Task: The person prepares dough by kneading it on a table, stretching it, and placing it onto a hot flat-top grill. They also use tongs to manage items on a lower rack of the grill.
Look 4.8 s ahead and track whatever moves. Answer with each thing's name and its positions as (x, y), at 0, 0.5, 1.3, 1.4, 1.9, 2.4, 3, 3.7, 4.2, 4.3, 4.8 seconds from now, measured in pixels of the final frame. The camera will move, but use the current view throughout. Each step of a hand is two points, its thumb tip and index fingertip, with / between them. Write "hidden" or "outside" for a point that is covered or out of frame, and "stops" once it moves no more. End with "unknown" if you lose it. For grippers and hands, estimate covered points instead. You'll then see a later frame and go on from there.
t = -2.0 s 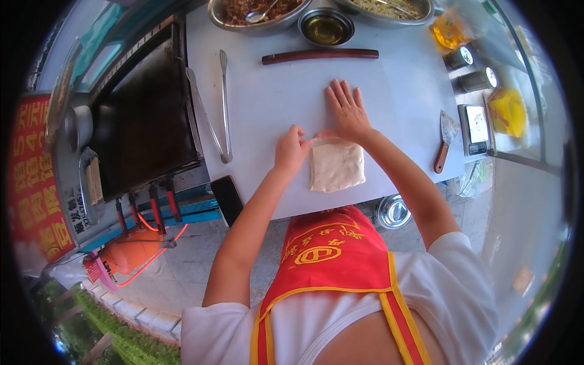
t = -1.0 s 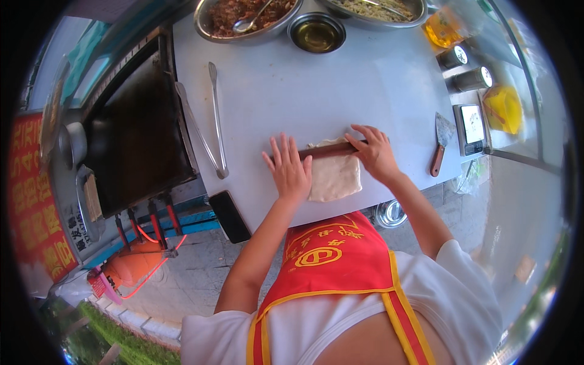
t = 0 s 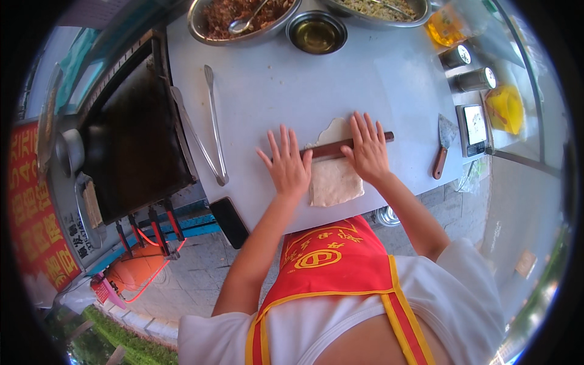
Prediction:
dark wooden rolling pin: (330, 149) (322, 100) (313, 74) stops
left hand: (308, 154)/(291, 132) (297, 103)/(292, 101) (306, 138)/(304, 134) (307, 138)/(303, 134) (310, 136)/(307, 134) (314, 146)/(310, 147) (325, 216)/(327, 195) (340, 192)/(341, 165) (257, 224)/(239, 209) (251, 245)/(234, 233) (227, 268)/(215, 261)
right hand: (343, 146)/(355, 118) (343, 104)/(348, 100) (336, 111)/(336, 110) (335, 112)/(335, 111) (331, 118)/(333, 112) (350, 151)/(348, 149) (353, 220)/(348, 201) (351, 229)/(357, 202) (337, 208)/(347, 174) (327, 202)/(336, 167) (308, 198)/(308, 168)

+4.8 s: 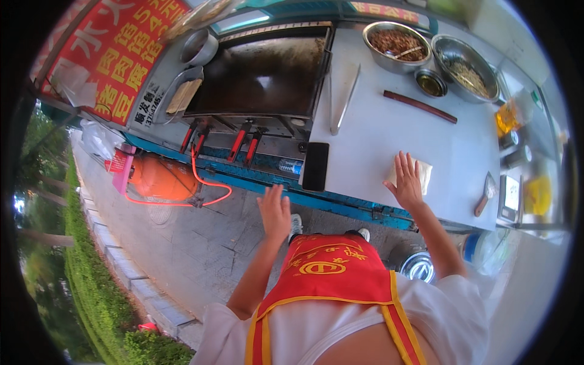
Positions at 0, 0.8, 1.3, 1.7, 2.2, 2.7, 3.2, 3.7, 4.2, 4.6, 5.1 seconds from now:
long metal tongs: (340, 100) (353, 93) (300, 201) (277, 220) (259, 173) (255, 154) (251, 157) (267, 181) (249, 212) (241, 222) (231, 218)
grill rack drawer with red handle: (258, 131) (257, 125) (247, 148) (238, 175) (240, 171) (243, 172) (240, 171) (241, 173) stops
long pale flatbread: hidden hidden (254, 183) (254, 183) (254, 183) (254, 183) (254, 183) (254, 183) (241, 187) (237, 187) (231, 182)
lightly baked flatbread: hidden hidden hidden (271, 127) (271, 127) (262, 131) (247, 137) (236, 142) stops
left hand: (286, 199)/(280, 187) (250, 154)/(255, 151) (235, 213)/(241, 208) (226, 258)/(231, 251) (234, 259)/(239, 250) (237, 259)/(242, 251) (235, 260)/(241, 252) stops
right hand: (386, 181)/(398, 156) (358, 117)/(375, 109) (311, 243)/(321, 224) (292, 251)/(300, 233) (267, 194)/(286, 180) (260, 164)/(276, 158) (259, 173)/(273, 163) (280, 204)/(293, 187) (265, 240)/(279, 224) (253, 249)/(268, 234) (244, 244)/(257, 228)

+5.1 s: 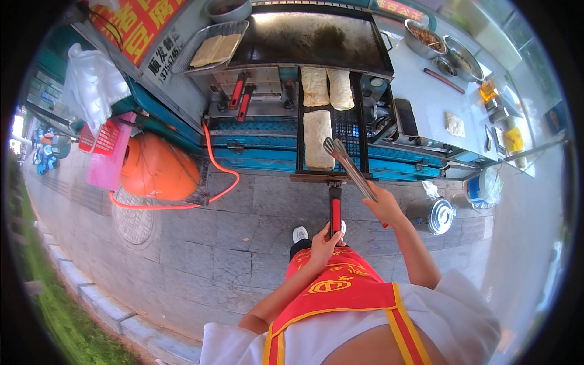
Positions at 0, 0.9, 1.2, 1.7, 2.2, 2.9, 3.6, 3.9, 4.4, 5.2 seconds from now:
long metal tongs: (352, 172) (446, 146) (427, 108) (410, 81) (410, 86) stops
grill rack drawer with red handle: (331, 130) (329, 89) (327, 91) stops
long pale flatbread: (318, 140) (319, 81) hidden hidden hidden hidden hidden hidden hidden hidden
tall steel shaker: (498, 114) (498, 114) (498, 114) (498, 114) (498, 114) (479, 103) (469, 99) (457, 92) (483, 112) (483, 112)
left hand: (339, 232)/(339, 223) (321, 140)/(320, 140) (319, 115)/(317, 114) (322, 105)/(317, 100) (427, 108)/(422, 97) (463, 91)/(458, 102) (440, 93)/(438, 100) (447, 118)/(444, 117) (454, 135)/(454, 122) (446, 114)/(441, 103)
right hand: (365, 202)/(369, 182) (438, 173)/(447, 160) (422, 130)/(432, 121) (403, 103)/(418, 96) (491, 123)/(502, 121) (483, 113)/(486, 105) (462, 109)/(464, 105) (461, 107)/(462, 98) (469, 128)/(469, 106) (462, 141)/(468, 123)

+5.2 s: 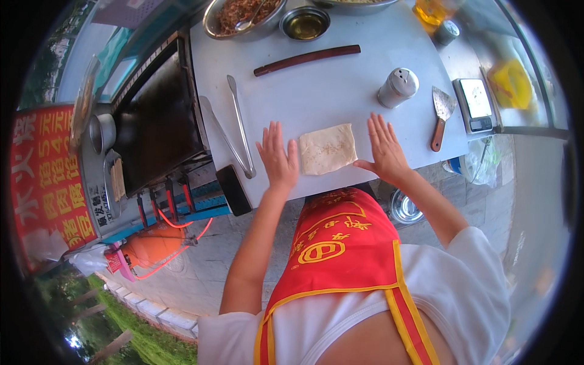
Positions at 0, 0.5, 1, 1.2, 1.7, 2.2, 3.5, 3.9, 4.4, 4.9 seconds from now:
folded raw dough parcel: (328, 149) (330, 153) (320, 154) (321, 150) (308, 149) (315, 137) (317, 162) (317, 150) stops
left hand: (300, 143)/(287, 125) (340, 144)/(338, 131) (322, 140)/(323, 130) (302, 143)/(300, 135) (288, 132)/(308, 130) (293, 117)/(322, 116) (265, 151)/(264, 164) (273, 139)/(271, 155) (326, 160)/(316, 134) (346, 184)/(338, 155)
right hand: (353, 166)/(368, 120) (346, 155)/(367, 131) (331, 141)/(341, 136) (335, 132)/(345, 135) (300, 132)/(316, 136) (304, 116)/(322, 118) (367, 136)/(367, 145) (359, 123)/(363, 125) (324, 155)/(333, 120) (295, 126)/(303, 99)

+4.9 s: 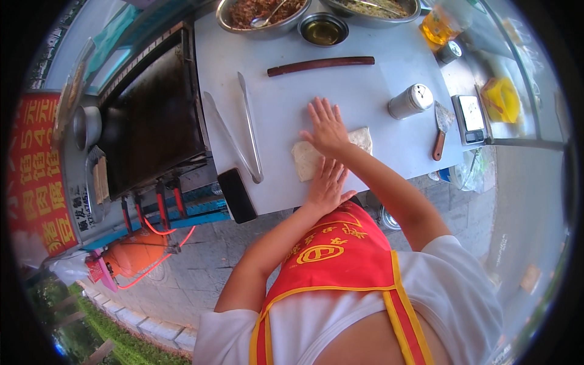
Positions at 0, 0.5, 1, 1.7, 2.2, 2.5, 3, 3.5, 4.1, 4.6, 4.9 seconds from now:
folded raw dough parcel: (330, 153) (334, 153) (331, 153) (338, 154) (334, 156) (331, 157) (335, 153) (335, 153) (335, 150) (338, 149) (344, 148)
metal scraper with wooden handle: (442, 129) (442, 129) (442, 129) (464, 148) (317, 150) (309, 143) (411, 155) (429, 140) stops
left hand: (353, 190)/(347, 162) (338, 168)/(329, 143) (314, 163)/(305, 143) (294, 145)/(291, 145) (295, 143)/(293, 143) (295, 143)/(293, 144) (280, 118)/(278, 121) (271, 117)/(270, 115) (339, 160)/(334, 138) (345, 156)/(342, 133) (344, 147)/(360, 134)
right hand: (305, 130)/(314, 104) (328, 120)/(333, 96) (354, 183)/(348, 153) (453, 155)/(458, 155) (342, 150)/(334, 143) (325, 141)/(321, 137) (420, 171)/(423, 157) (404, 157)/(412, 138) (336, 174)/(341, 138) (350, 165)/(361, 130) (368, 139)/(369, 130)

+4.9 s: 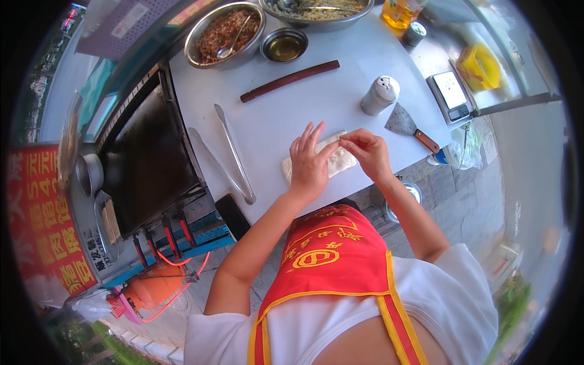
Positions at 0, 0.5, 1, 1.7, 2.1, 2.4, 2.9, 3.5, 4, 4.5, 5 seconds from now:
folded raw dough parcel: (323, 157) (321, 159) (320, 161) (317, 169) (309, 167) (300, 150) (313, 125) (260, 164) (150, 164) stops
left hand: (323, 156)/(336, 140) (322, 166)/(322, 147) (333, 162)/(324, 141) (325, 146)/(326, 138) (288, 171)/(282, 163) (281, 148)/(290, 142) (277, 130)/(298, 126) (219, 190)/(228, 194) (153, 196)/(165, 194) (156, 192)/(164, 184) (150, 161)/(144, 148)
right hand: (345, 143)/(345, 134) (345, 171)/(346, 145) (342, 181)/(338, 148) (329, 154)/(340, 147) (320, 138)/(331, 138) (273, 138)/(285, 130) (292, 95)/(307, 79) (254, 108)/(266, 102) (126, 139)/(128, 128) (142, 144)/(141, 130) (158, 163)/(145, 143)

